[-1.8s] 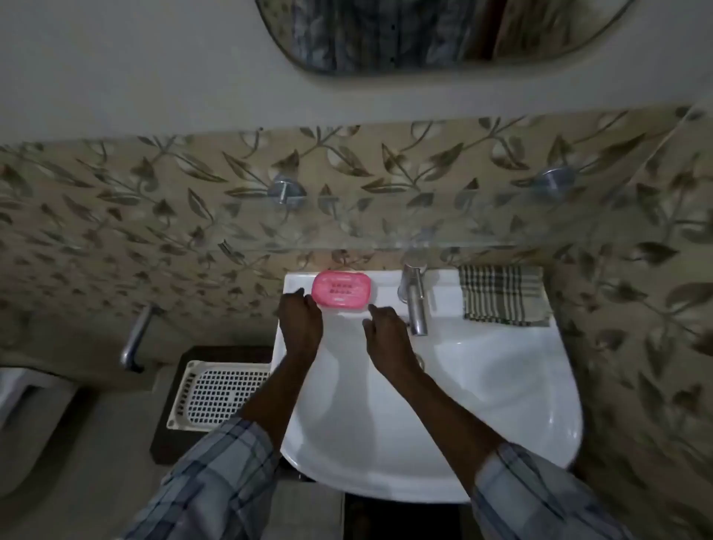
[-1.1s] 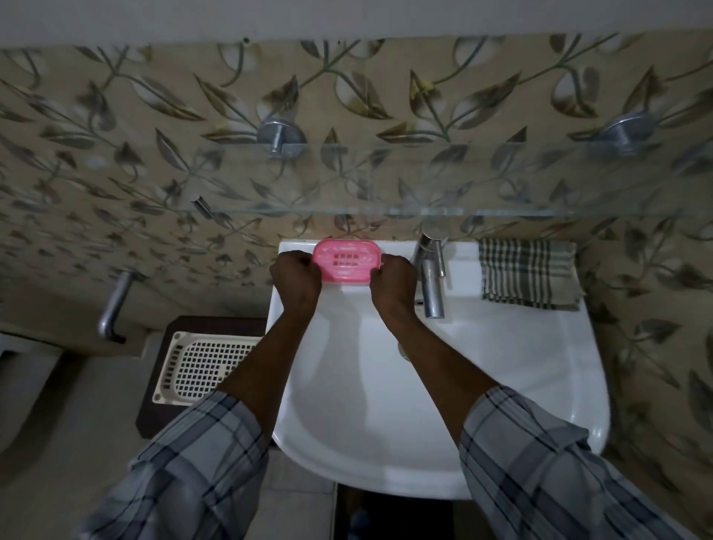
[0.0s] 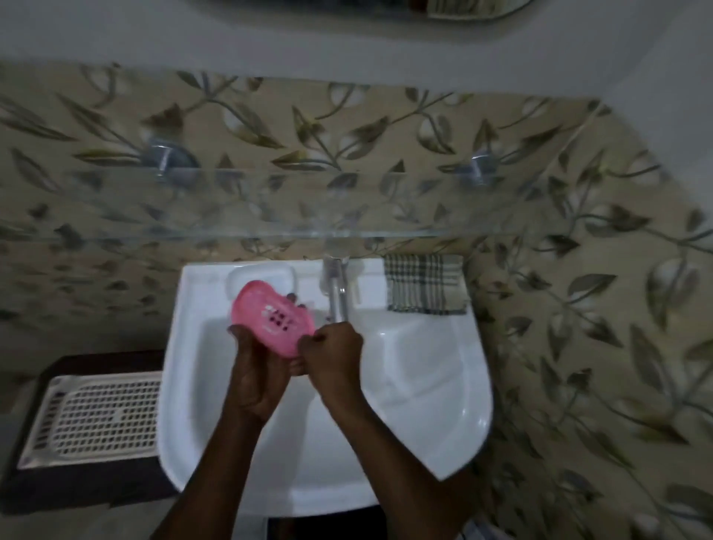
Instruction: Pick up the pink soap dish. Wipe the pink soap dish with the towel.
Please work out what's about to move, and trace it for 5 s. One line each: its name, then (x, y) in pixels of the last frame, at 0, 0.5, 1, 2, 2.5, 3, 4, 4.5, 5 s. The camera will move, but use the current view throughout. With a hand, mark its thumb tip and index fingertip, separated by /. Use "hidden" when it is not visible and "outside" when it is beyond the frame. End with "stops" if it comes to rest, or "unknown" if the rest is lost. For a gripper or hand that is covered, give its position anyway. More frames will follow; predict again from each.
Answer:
pink soap dish: (273, 318) (275, 330) (287, 340) (299, 357) (298, 367) (297, 358) (287, 349) (280, 362) (287, 348)
green and white checked towel: (426, 283) (426, 283) (380, 355) (309, 362) (307, 373) (298, 373) (304, 381) (311, 360) (300, 373)
left hand: (254, 319)/(295, 300) (237, 318)/(290, 306) (253, 322)/(300, 322) (294, 327)/(330, 340) (290, 331)/(327, 348) (282, 325)/(317, 340) (270, 322)/(300, 334) (270, 327)/(304, 331) (272, 316)/(298, 308)
right hand: (307, 344)/(303, 357) (418, 302)/(416, 279) (381, 334)/(387, 323) (322, 375)/(302, 365) (316, 381)/(301, 369) (317, 378)/(291, 368) (327, 378)/(301, 379) (327, 365)/(304, 351) (314, 381)/(302, 367)

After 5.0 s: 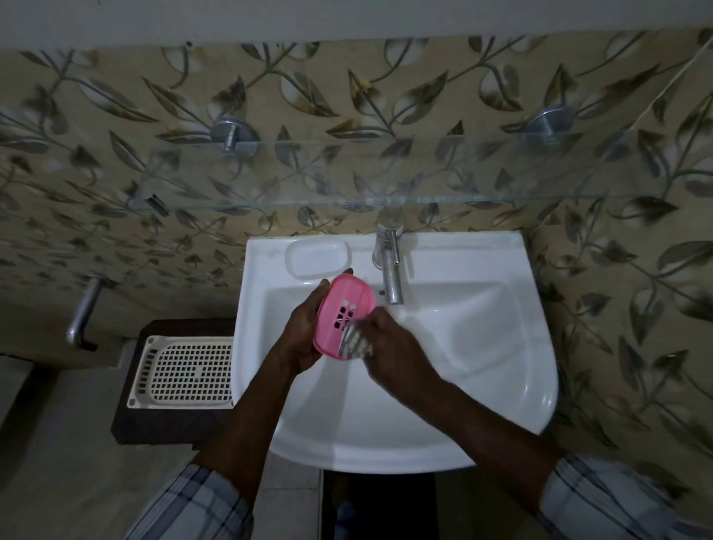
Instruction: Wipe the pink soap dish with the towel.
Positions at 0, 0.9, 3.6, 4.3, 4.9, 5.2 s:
pink soap dish: (343, 316) (347, 338) (325, 314) (338, 327) (344, 311) (348, 308)
green and white checked towel: (355, 340) (351, 305) (347, 331) (354, 327) (348, 352) (354, 325)
left hand: (328, 285)/(353, 279) (333, 310)/(359, 309) (299, 294)/(332, 294) (311, 301)/(343, 300) (315, 294)/(350, 298) (316, 292)/(358, 305)
right hand: (368, 348)/(357, 334) (364, 323)/(349, 303) (374, 341)/(351, 320) (365, 338)/(356, 322) (367, 368)/(339, 341) (357, 351)/(336, 329)

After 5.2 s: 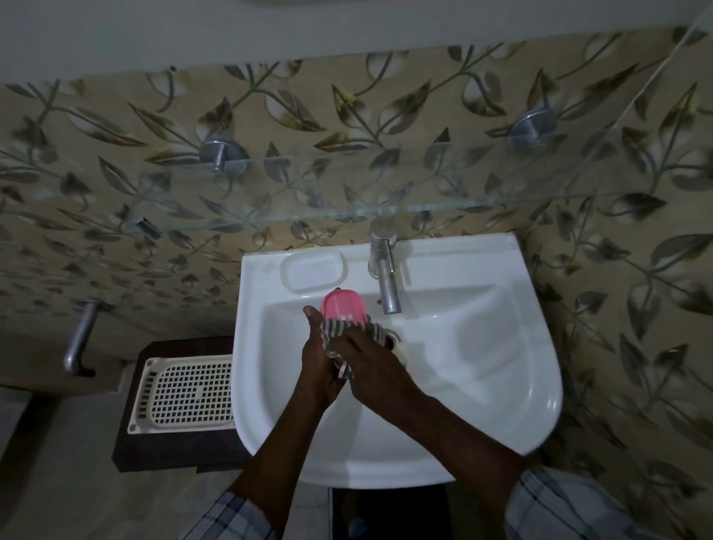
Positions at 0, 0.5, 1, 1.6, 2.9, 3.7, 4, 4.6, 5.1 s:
pink soap dish: (345, 321) (325, 339) (350, 328) (331, 340) (349, 348) (349, 350) (344, 345) (350, 348) (351, 344)
green and white checked towel: (352, 337) (363, 389) (366, 383) (383, 351) (360, 349) (353, 363) (357, 383) (364, 370) (371, 344)
left hand: (313, 307)/(356, 317) (291, 321)/(332, 315) (323, 308)/(323, 291) (318, 324)/(356, 324) (340, 328)/(367, 339) (342, 329)/(367, 342) (337, 326)/(360, 337) (346, 327)/(366, 339) (343, 322)/(368, 329)
right hand: (356, 364)/(335, 343) (369, 357)/(363, 348) (352, 352)/(365, 326) (386, 327)/(379, 314) (359, 369)/(344, 352) (350, 377)/(336, 369) (363, 382)/(346, 374) (363, 379)/(348, 368) (367, 356)/(365, 340)

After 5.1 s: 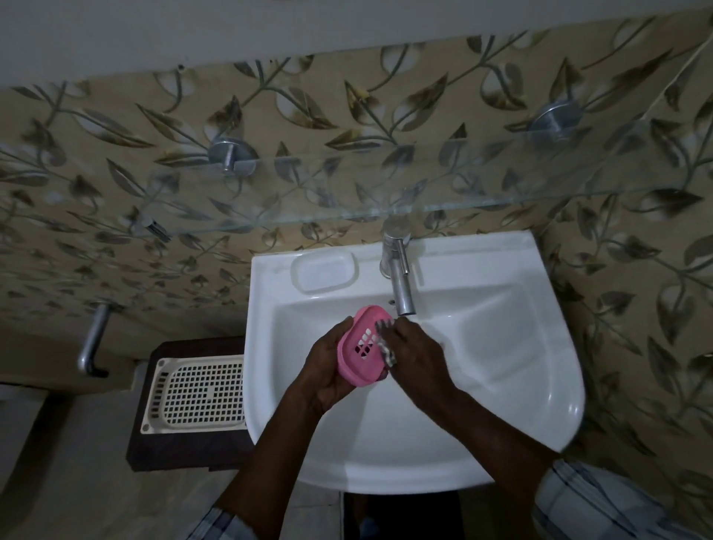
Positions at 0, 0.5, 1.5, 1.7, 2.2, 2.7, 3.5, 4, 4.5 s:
pink soap dish: (364, 345) (358, 360) (353, 349) (350, 335) (356, 348) (323, 336) (318, 337) (319, 349) (334, 334)
green and white checked towel: (385, 345) (390, 377) (390, 398) (363, 370) (392, 386) (397, 355) (381, 345) (330, 333) (346, 375)
left hand: (356, 323)/(381, 330) (352, 336)/(378, 342) (342, 330)/(366, 329) (339, 318)/(361, 322) (343, 328)/(363, 327) (303, 315)/(344, 321) (300, 317)/(349, 321) (324, 313)/(351, 325) (323, 317)/(352, 329)
right hand: (381, 358)/(379, 341) (378, 350)/(374, 344) (382, 360)/(370, 346) (371, 376)/(356, 362) (372, 347)/(366, 335) (397, 332)/(395, 309) (384, 349)/(382, 321) (351, 357)/(333, 360) (340, 349)/(326, 351)

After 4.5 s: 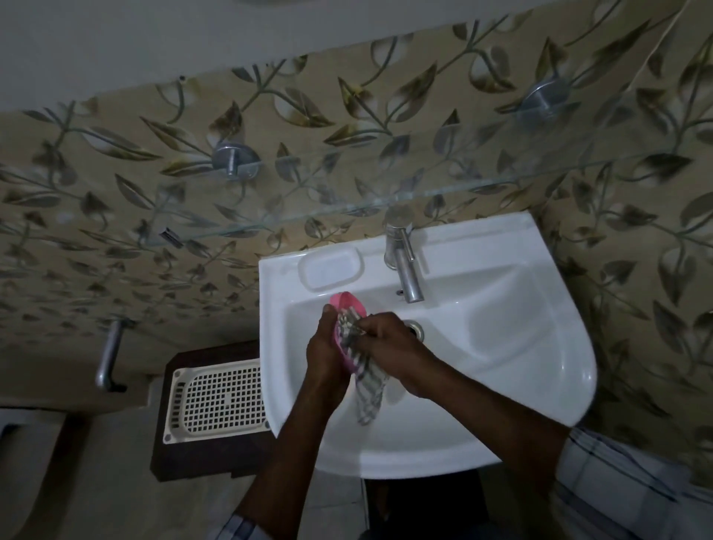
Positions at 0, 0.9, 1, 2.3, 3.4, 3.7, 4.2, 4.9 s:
pink soap dish: (346, 326) (351, 323) (350, 347) (343, 334) (356, 365) (355, 348) (357, 329) (348, 314)
green and white checked towel: (362, 364) (375, 321) (363, 326) (375, 310) (350, 320) (372, 334) (357, 295) (345, 272)
left hand: (335, 310)/(364, 320) (300, 311)/(347, 317) (318, 301)/(381, 336) (320, 323)/(354, 326) (358, 346)/(361, 364) (361, 336)/(365, 352) (355, 311)/(362, 326) (348, 302)/(359, 308)
right hand: (354, 339)/(340, 342) (361, 339)/(364, 323) (367, 358)/(351, 335) (401, 303)/(389, 297) (366, 327)/(357, 305) (374, 316)/(370, 324) (367, 297)/(359, 290) (354, 297)/(348, 274)

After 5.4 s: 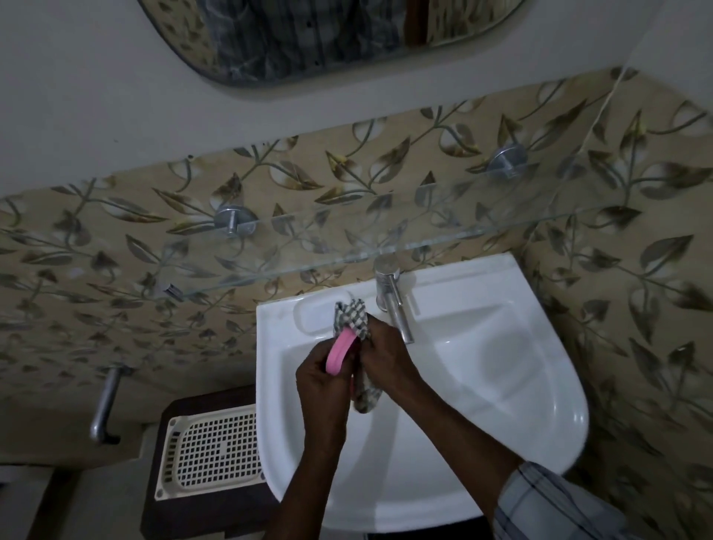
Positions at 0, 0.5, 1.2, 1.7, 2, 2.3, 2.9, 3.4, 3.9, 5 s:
pink soap dish: (343, 359) (338, 366) (346, 382) (333, 355) (322, 368) (326, 351) (336, 375) (336, 381) (334, 382) (340, 370)
green and white checked towel: (354, 331) (329, 337) (342, 333) (351, 335) (363, 385) (354, 376) (354, 340) (342, 380) (336, 401) (352, 373)
left hand: (352, 352)/(356, 345) (339, 352)/(350, 360) (352, 363)/(359, 369) (337, 342)/(342, 361) (314, 348)/(318, 355) (321, 324)/(300, 320) (322, 349)/(362, 356) (342, 366)/(363, 373) (340, 369)/(361, 369) (321, 347)/(327, 327)
right hand: (356, 332)/(350, 337) (352, 341)/(340, 326) (355, 342)/(347, 339) (357, 336)/(347, 344) (365, 383)/(346, 385) (361, 366)/(346, 371) (362, 341)/(354, 335) (343, 383)/(324, 375) (351, 392)/(327, 394) (355, 379)/(346, 372)

